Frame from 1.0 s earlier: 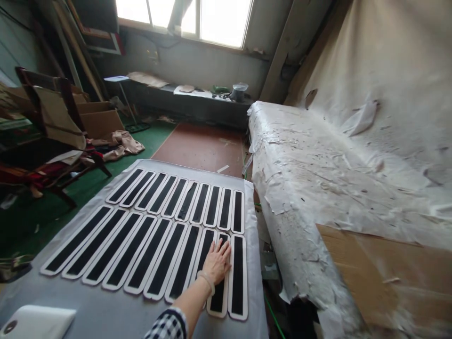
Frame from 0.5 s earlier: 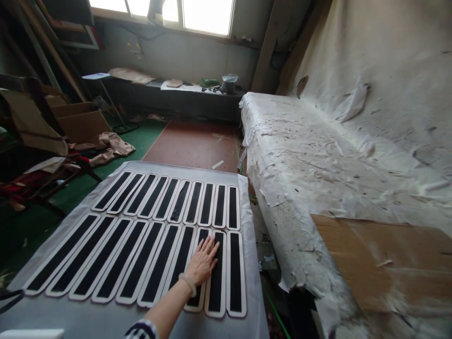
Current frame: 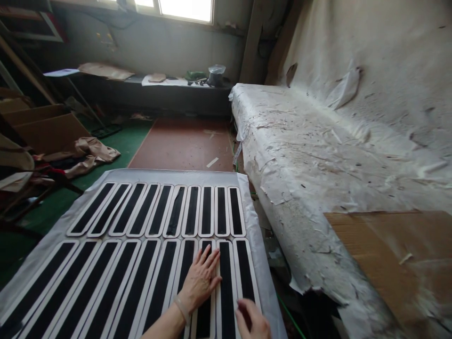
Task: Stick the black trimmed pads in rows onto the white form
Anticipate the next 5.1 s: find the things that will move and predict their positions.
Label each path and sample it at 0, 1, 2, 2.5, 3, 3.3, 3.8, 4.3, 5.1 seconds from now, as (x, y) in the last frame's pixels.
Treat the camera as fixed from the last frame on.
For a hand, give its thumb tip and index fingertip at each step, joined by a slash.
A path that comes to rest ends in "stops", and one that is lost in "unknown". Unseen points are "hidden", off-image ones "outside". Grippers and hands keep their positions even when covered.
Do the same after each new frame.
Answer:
black pad with white trim: (246, 281) (246, 290) (247, 288) (246, 286) (235, 273) stops
left hand: (220, 279)/(223, 253) (214, 265)/(217, 238) (216, 267)/(223, 246) (220, 278)/(222, 249) (202, 272)/(210, 254) (178, 269)/(187, 250) (170, 256)/(172, 238) (172, 259)/(174, 238) (174, 256)/(178, 236)

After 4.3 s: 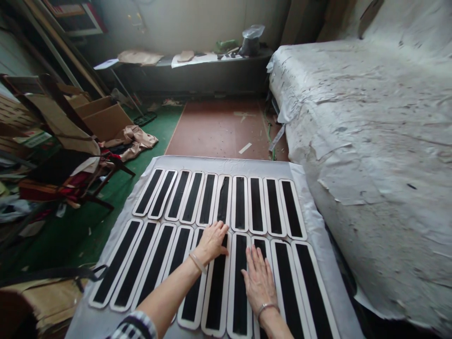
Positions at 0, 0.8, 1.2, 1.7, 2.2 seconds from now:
left hand: (229, 254)/(228, 233) (230, 251)/(233, 231) (230, 254)/(233, 236) (228, 257)/(236, 237) (233, 269)/(237, 247)

